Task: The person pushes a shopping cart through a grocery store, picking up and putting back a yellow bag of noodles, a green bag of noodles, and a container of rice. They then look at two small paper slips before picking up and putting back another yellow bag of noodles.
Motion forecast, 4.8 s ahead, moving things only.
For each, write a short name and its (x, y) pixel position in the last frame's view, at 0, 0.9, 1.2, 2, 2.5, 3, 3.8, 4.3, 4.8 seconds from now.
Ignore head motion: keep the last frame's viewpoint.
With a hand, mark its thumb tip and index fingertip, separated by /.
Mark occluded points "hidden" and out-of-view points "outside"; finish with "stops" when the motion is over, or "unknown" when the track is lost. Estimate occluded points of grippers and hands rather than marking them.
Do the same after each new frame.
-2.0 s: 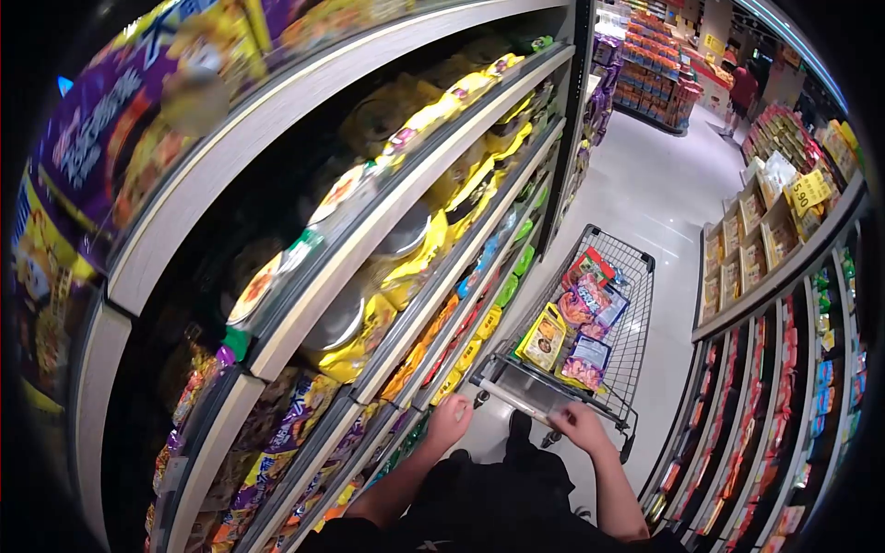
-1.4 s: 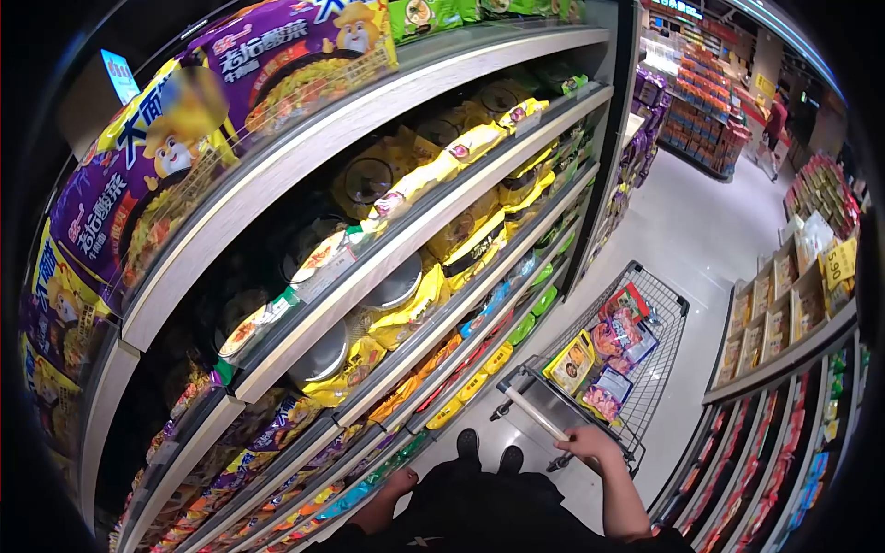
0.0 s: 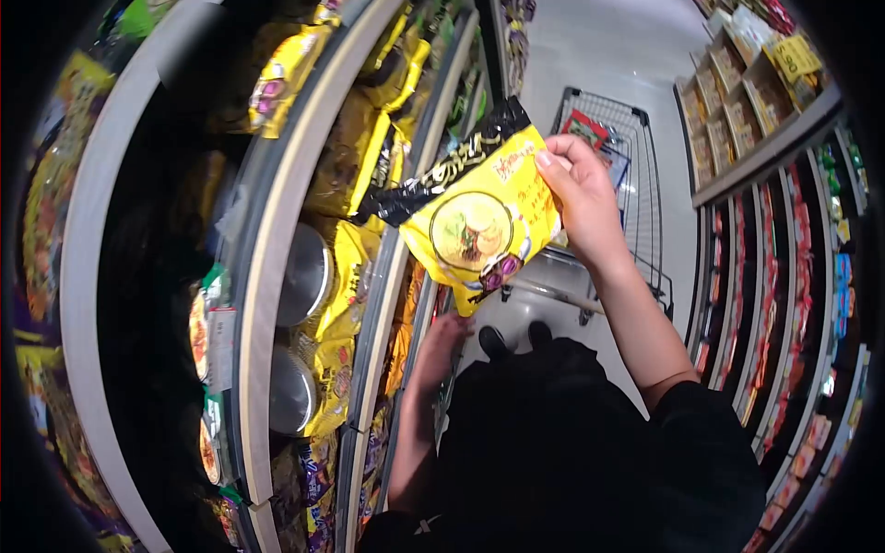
shopping cart: (608, 194) (608, 194) (608, 194) (608, 194) (608, 194) (608, 194) (608, 194) (593, 196) (618, 168)
yellow and black noodle bag: (470, 214) (537, 285) (534, 283) (491, 300) (506, 261) (247, 146) (219, 189) stops
left hand: (450, 324)/(462, 318) (502, 307)/(504, 288) (497, 316)/(503, 295) (448, 343)/(454, 351) (433, 346)/(465, 349) (432, 374)/(463, 373) (448, 353)/(467, 350) (498, 315)/(479, 296) (531, 277)/(484, 254)
right hand: (540, 152)/(535, 149) (581, 266)/(579, 253) (558, 270)/(548, 254) (528, 277)/(522, 266) (538, 249)/(527, 237) (247, 87)/(262, 78) (307, 213)/(294, 209) (584, 312)/(589, 304) (595, 293)/(595, 288)

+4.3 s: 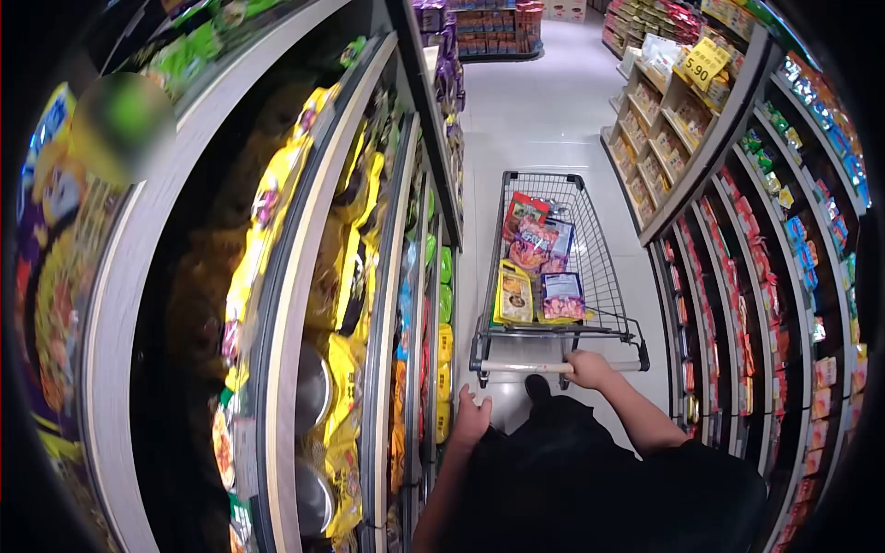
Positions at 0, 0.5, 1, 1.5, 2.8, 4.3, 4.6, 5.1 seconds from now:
shopping cart: (549, 270) (562, 242) (555, 199) (533, 160) (520, 138) (521, 118) stops
green and black noodle bag: (353, 53) (353, 53) (353, 53) (353, 53) (353, 53) (339, 57) (333, 54) (340, 66)
left hand: (486, 398)/(464, 385) (509, 357)/(461, 346) (511, 288)/(478, 272) (515, 319)/(513, 323) (511, 284)/(501, 286) (511, 273)/(508, 278) (506, 281)/(502, 286) (494, 245)/(495, 249)
right hand: (565, 374)/(568, 366) (571, 354)/(570, 350) (576, 277)/(577, 274) (562, 223)/(570, 223) (546, 190)/(549, 187) (350, 35)/(348, 42) (348, 33)/(334, 37) (383, 24)/(379, 24)

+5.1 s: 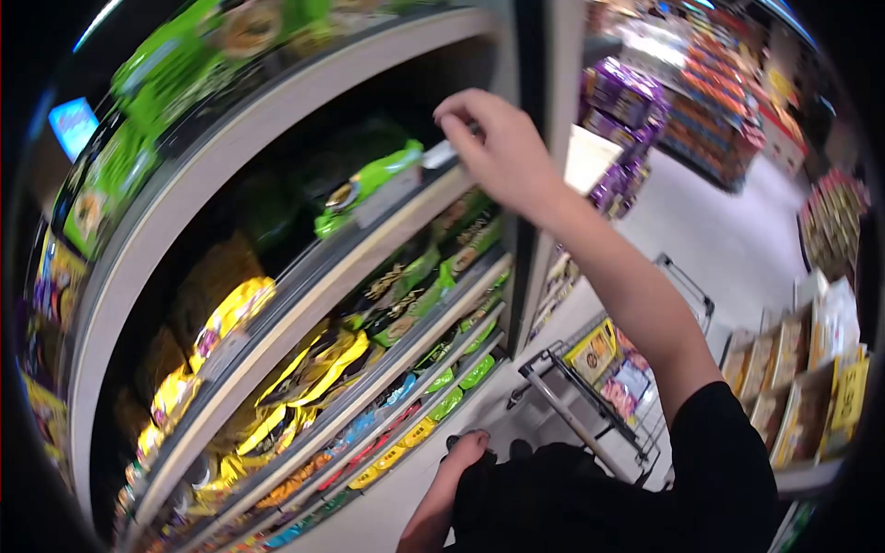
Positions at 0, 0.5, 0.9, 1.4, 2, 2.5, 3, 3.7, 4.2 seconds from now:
shopping cart: (615, 371) (652, 352) (671, 365) (678, 395) (636, 455) (630, 485) (578, 531) outside outside
left hand: (485, 438)/(487, 437) (471, 433)/(473, 434) (560, 356)/(550, 347) (556, 412)/(544, 396) (558, 515)/(546, 500) outside outside outside outside
right hand: (452, 134)/(452, 125) (627, 461)/(627, 463) (634, 457)/(631, 461) (669, 476)/(669, 475) (686, 487)/(685, 477) (688, 497)/(682, 490) (661, 506)/(650, 500) (554, 508)/(544, 505) (485, 507)/(479, 503)

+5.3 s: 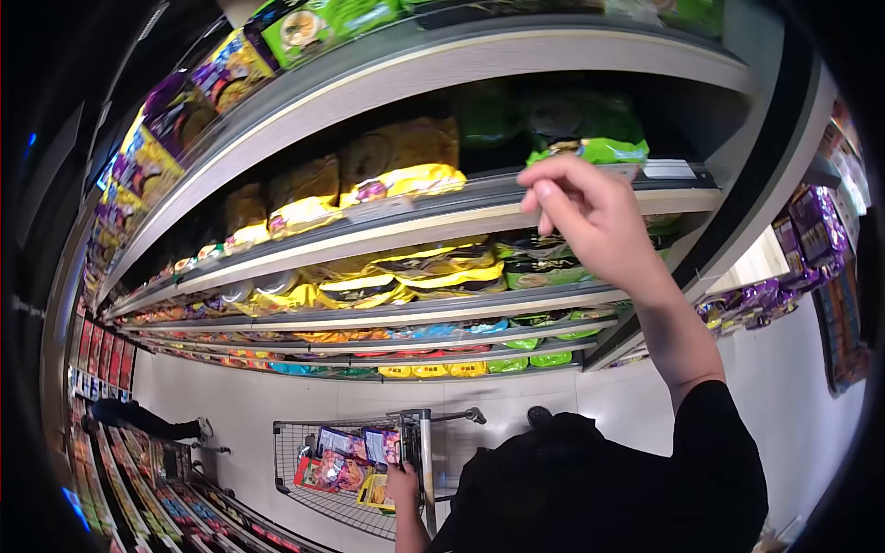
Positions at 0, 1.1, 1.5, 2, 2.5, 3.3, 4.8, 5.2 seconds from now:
shopping cart: (353, 467) (340, 465) (340, 465) (340, 465) (340, 465) (344, 473) (266, 460) (239, 433)
yellow and black noodle bag: (401, 163) (409, 290) (475, 379) (477, 372) (469, 308) (394, 178) (394, 178) hidden
left hand: (404, 464)/(396, 469) (376, 420)/(384, 397) (438, 398)/(452, 380) (438, 387)/(451, 371) (425, 418)/(420, 421) (409, 496)/(415, 501) (318, 501)/(325, 506) (278, 480)/(286, 486)
right hand: (543, 188)/(528, 185) (489, 241)/(485, 260) (525, 365)/(532, 378) (531, 356)/(538, 371) (535, 276)/(540, 298) (445, 114)/(461, 101) (321, 429)/(326, 426) (280, 414)/(287, 412)

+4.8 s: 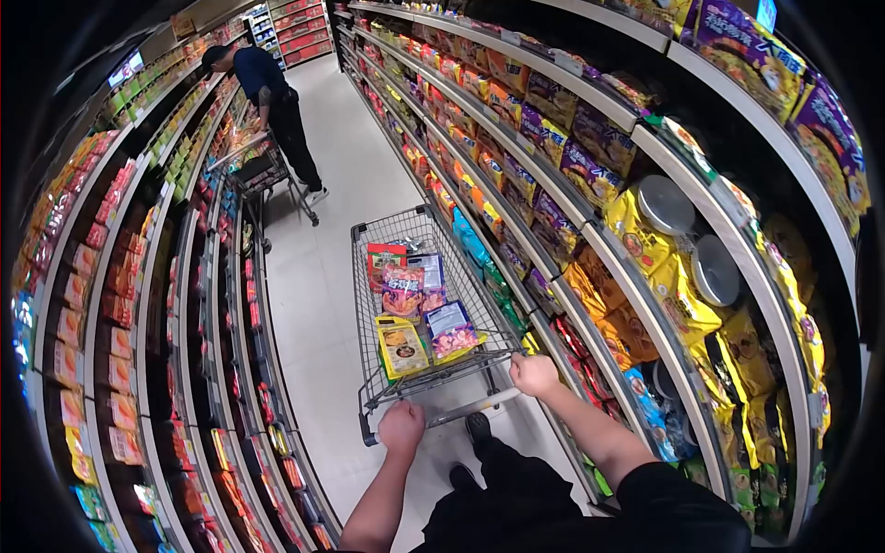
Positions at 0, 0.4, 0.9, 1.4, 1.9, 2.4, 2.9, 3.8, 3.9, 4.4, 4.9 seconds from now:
shopping cart: (418, 311) (411, 244) (375, 187) (348, 145) (344, 109) (335, 91) (331, 77) (324, 61) (322, 59) (317, 55) (318, 51)
left hand: (414, 406)/(410, 414) (391, 332)/(387, 343) (360, 247)/(358, 256) (344, 181)/(342, 189) (332, 137)/(330, 143) (327, 110)/(326, 115) (326, 93)/(325, 98) (316, 74)/(315, 78) (315, 73)/(314, 77) (309, 68)/(308, 71) (307, 63)/(305, 66)
right hand: (513, 365)/(518, 366) (483, 295)/(490, 300) (441, 221)/(447, 225) (411, 164)/(415, 166) (386, 121)/(390, 123) (372, 98)/(375, 100) (363, 81)/(366, 83) (345, 62)/(348, 64) (343, 61)/(346, 63) (336, 57)/(338, 59) (331, 53)/(333, 54)

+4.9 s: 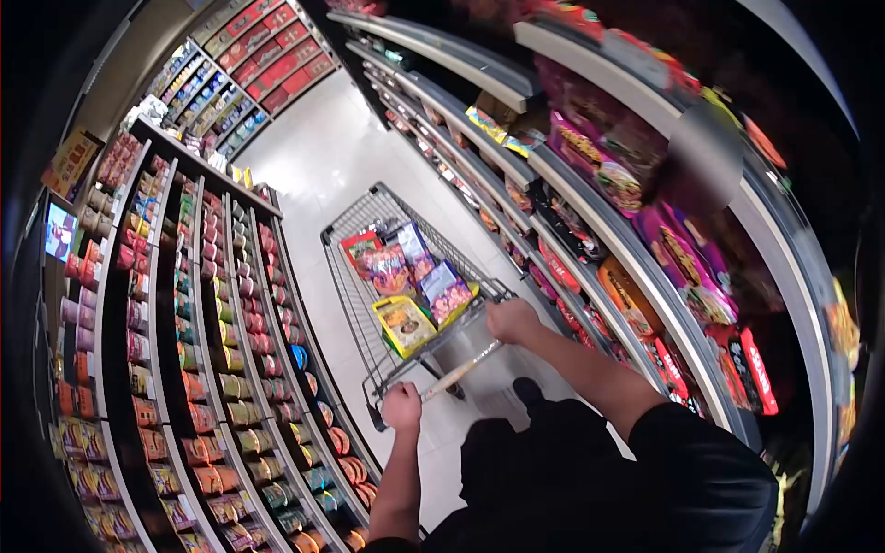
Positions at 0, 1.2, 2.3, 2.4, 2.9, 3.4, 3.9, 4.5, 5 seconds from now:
shopping cart: (404, 283) (311, 148) (289, 113) (290, 112) (306, 110) (301, 91) (291, 86) (303, 75) (303, 75)
green and white rice noodle pouch: hidden hidden hidden hidden hidden hidden hidden (399, 81) (367, 79)
left hand: (405, 386)/(405, 395) (315, 215)/(315, 224) (294, 154)/(294, 160) (294, 154)/(293, 160) (296, 152)/(296, 159) (309, 123)/(311, 130) (317, 108)/(320, 115) (339, 82)/(347, 82) (343, 85)/(355, 88)
right hand: (489, 319)/(495, 318) (372, 162)/(377, 162) (352, 96)/(352, 96) (369, 78)/(371, 79) (461, 59)/(474, 54) (461, 61)/(475, 59) (464, 64)/(478, 64) (404, 76)/(409, 79) (354, 87)/(376, 87)

